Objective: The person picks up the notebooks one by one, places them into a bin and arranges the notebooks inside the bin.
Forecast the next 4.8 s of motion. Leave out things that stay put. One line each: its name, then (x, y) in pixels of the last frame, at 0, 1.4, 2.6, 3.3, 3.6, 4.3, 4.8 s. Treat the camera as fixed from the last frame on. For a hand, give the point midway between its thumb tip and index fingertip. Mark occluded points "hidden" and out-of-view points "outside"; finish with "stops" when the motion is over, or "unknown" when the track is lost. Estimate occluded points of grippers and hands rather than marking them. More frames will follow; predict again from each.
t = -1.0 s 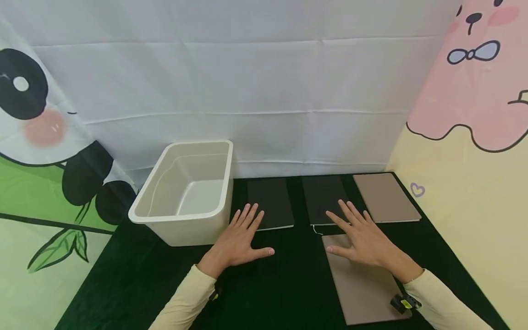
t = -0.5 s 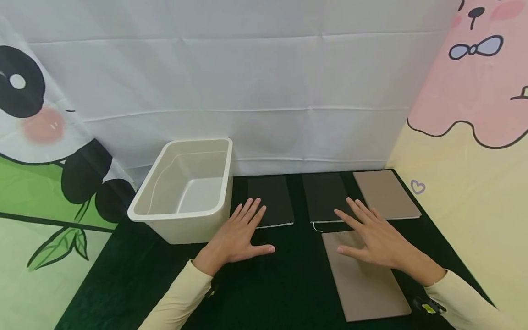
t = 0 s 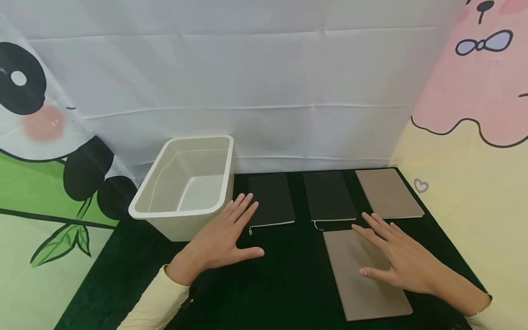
left hand: (252, 225) (145, 203) (136, 204) stops
right hand: (347, 246) (369, 279) (375, 292) (374, 293) (373, 290) (380, 283) (377, 274)

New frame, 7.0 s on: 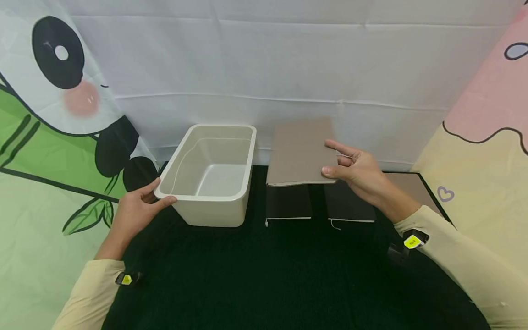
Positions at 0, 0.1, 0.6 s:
tan notebook: (302, 151) (295, 149) (262, 142)
right hand: (316, 157) (309, 154) (273, 145)

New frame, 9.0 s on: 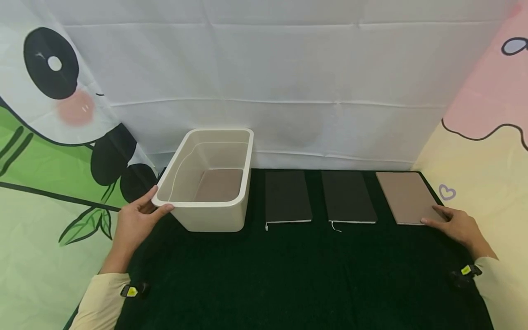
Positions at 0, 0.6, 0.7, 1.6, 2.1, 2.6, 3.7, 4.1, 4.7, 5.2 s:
tan notebook: (410, 198) (411, 197) (411, 197) (413, 196) (414, 189) (415, 181) (377, 163) (362, 154) (333, 144) (300, 140)

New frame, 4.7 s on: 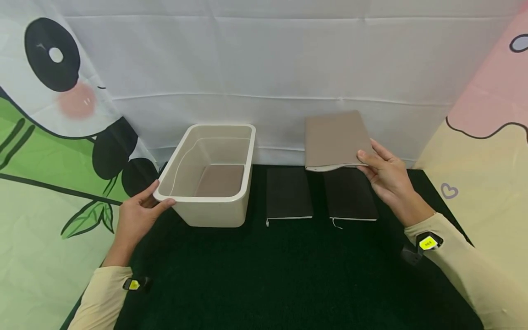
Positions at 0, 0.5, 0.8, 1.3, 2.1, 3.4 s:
tan notebook: (337, 141) (303, 136) (284, 135) (257, 136) (227, 149) hidden
right hand: (357, 146) (321, 139) (302, 136) (271, 136) (233, 143) unknown

